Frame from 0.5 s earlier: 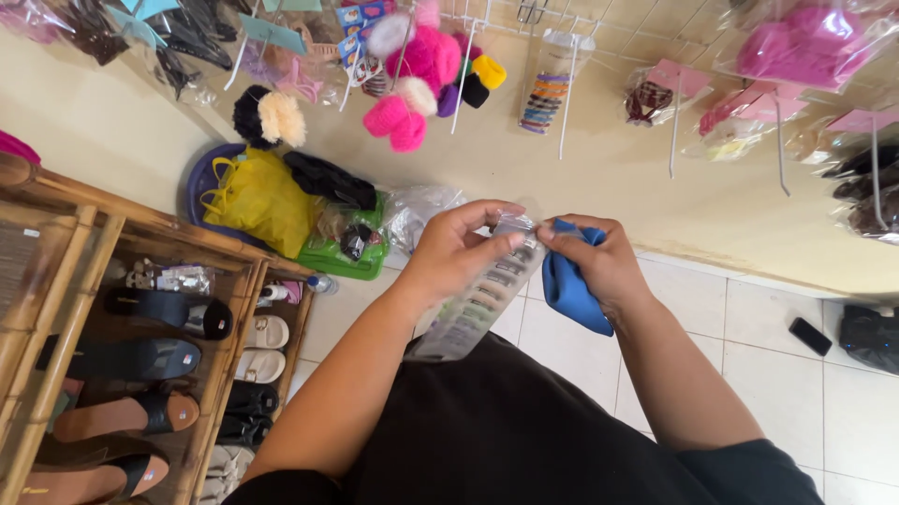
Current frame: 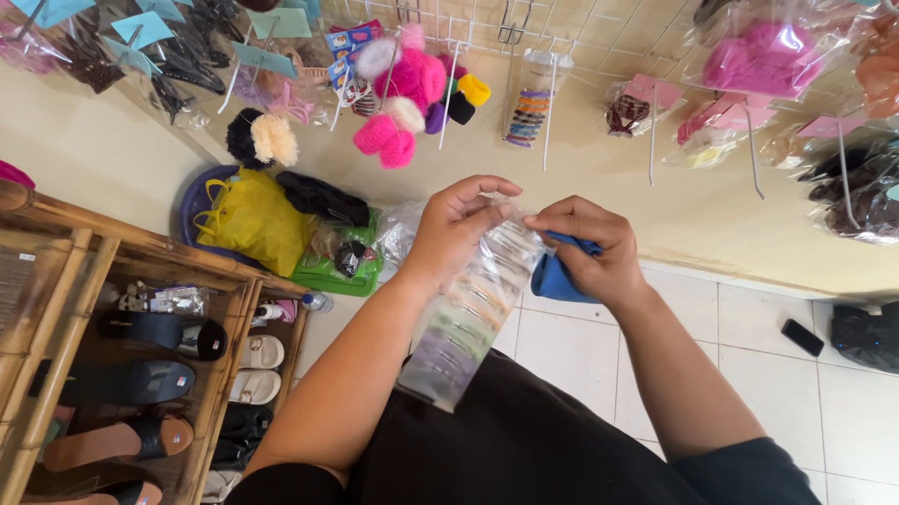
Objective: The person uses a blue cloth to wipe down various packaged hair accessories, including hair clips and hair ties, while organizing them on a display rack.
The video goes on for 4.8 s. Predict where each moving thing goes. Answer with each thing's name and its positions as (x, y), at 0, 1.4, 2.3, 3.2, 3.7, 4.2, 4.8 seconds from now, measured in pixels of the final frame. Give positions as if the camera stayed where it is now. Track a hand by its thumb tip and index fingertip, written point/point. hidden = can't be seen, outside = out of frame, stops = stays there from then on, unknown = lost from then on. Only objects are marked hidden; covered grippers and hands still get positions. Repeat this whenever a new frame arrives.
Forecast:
clear packet of colorful hair clips: (472, 309) (471, 290) (412, 219) (492, 225) (482, 229) (511, 265) (538, 244)
blue cloth: (562, 274) (607, 276) (524, 323) (504, 264) (496, 305) (577, 176) (576, 262)
left hand: (507, 212)/(516, 196) (507, 214)/(496, 162) (512, 277)/(503, 241) (504, 332)/(506, 268) (493, 320)/(484, 236) (490, 344)/(497, 254) (505, 271)/(480, 224)
right hand: (555, 239)/(534, 217) (572, 245)/(568, 231) (515, 259)/(516, 270) (504, 292)/(483, 258) (510, 313)/(488, 288) (576, 177)/(572, 169) (545, 263)/(541, 244)

